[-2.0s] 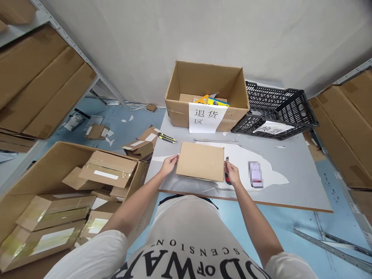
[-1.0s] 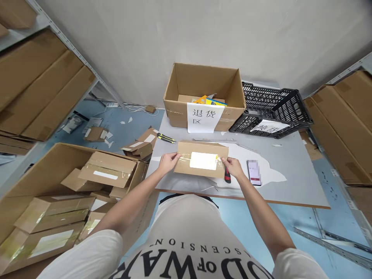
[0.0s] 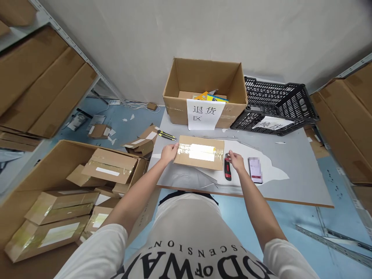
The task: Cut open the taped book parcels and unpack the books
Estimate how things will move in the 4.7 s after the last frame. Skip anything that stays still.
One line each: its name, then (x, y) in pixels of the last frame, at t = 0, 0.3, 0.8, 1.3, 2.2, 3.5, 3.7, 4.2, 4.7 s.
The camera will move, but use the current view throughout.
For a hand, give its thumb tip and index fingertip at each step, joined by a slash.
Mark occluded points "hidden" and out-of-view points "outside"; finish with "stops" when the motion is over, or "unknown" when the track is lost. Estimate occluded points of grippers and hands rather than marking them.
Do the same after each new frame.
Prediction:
red and black utility knife: (228, 168) (227, 164) (227, 162) (225, 137) (187, 146) (188, 144) (188, 144) (197, 146) (203, 148)
left hand: (179, 144)/(179, 151) (186, 157)/(183, 147) (191, 167)/(193, 157) stops
right hand: (228, 153)/(226, 156) (223, 170)/(229, 165) (225, 170)/(229, 165) (224, 148)/(222, 133) (199, 150)/(187, 145) (198, 148)/(187, 146) (199, 148)/(188, 146) (208, 150)/(194, 147) (216, 153)/(201, 148)

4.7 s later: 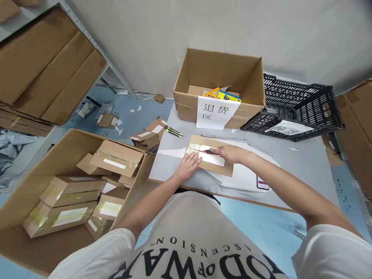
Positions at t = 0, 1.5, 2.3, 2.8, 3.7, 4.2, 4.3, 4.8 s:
red and black utility knife: (213, 152) (249, 168) (244, 167) (244, 172) (242, 188) (250, 175) (250, 170) (241, 158)
left hand: (198, 167)/(202, 159) (201, 171)/(202, 155) (206, 169)/(204, 146) (206, 169)/(204, 146) (205, 169)/(204, 146) (205, 170)/(204, 146) (204, 164)/(200, 143) (181, 140)/(191, 143)
right hand: (225, 157)/(209, 150) (252, 174)/(253, 162) (247, 172)/(245, 162) (247, 177)/(245, 167) (244, 192)/(241, 180) (251, 182)/(256, 174) (248, 177)/(253, 169) (240, 163)/(241, 158)

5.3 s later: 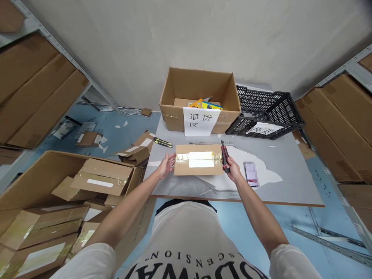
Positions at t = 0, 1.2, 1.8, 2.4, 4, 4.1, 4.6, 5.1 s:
red and black utility knife: (225, 157) (208, 137) (227, 156) (220, 160) (208, 138) (221, 138) (231, 175) (233, 179)
left hand: (167, 153)/(176, 153) (170, 172)/(186, 181) (178, 146)/(188, 150) (182, 147)/(193, 153) unknown
right hand: (227, 157)/(225, 155) (207, 135)/(206, 136) (228, 158)/(228, 154) (222, 162)/(221, 159) (210, 138)/(206, 135) (223, 141)/(220, 136) (234, 178)/(233, 170) (235, 180)/(232, 171)

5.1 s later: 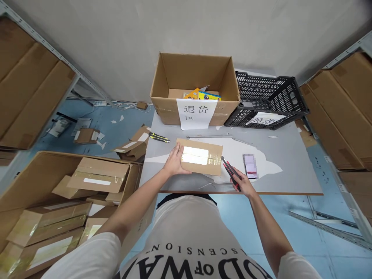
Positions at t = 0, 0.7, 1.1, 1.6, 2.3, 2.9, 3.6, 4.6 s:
red and black utility knife: (231, 174) (230, 182) (232, 186) (237, 170) (226, 166) (218, 180) stops
left hand: (190, 174)/(184, 146) (191, 174)/(183, 147) (190, 174)/(183, 147) (191, 172)/(182, 147) (191, 184)/(190, 165) (192, 188)/(190, 166) (188, 188)/(190, 165) (173, 174)/(178, 147)
right hand: (233, 175)/(231, 166) (234, 185)/(230, 174) (236, 189)/(233, 178) (235, 175)/(239, 166) (223, 172)/(228, 165) (209, 157)/(211, 142) (217, 147)/(211, 144) (207, 164)/(205, 151)

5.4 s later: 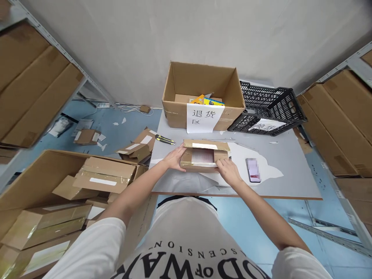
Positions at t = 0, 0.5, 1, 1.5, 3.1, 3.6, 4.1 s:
left hand: (185, 172)/(189, 148) (180, 167)/(190, 151) (202, 170)/(196, 167) (195, 175)/(185, 153) (198, 179)/(185, 155) stops
right hand: (218, 169)/(217, 167) (216, 181)/(212, 177) (208, 166)/(207, 167) (216, 174)/(223, 153) (201, 167)/(209, 168) (203, 167)/(212, 163) (212, 160)/(212, 156)

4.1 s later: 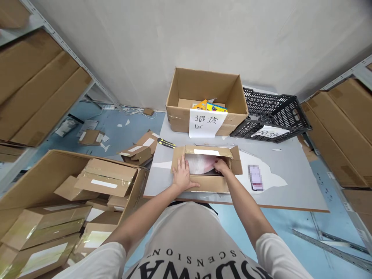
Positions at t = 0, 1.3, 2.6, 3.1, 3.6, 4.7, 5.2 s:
small taped cardboard parcel: (206, 168) (188, 157) hidden (194, 163) stops
pink and white book: (209, 165) (224, 172) (225, 151) (231, 154) (222, 155) (215, 153) (218, 157)
white foam wrapping sheet: (201, 164) (212, 183) (221, 163) (188, 158) (142, 150) stops
left hand: (200, 186)/(187, 161) (182, 147)/(186, 146) (192, 150)/(196, 151) unknown
right hand: (214, 166)/(214, 162) (241, 168)/(239, 169) (234, 162)/(234, 153) (241, 162)/(241, 154) (233, 161)/(233, 153) (250, 159)/(231, 151) (235, 161)/(234, 151)

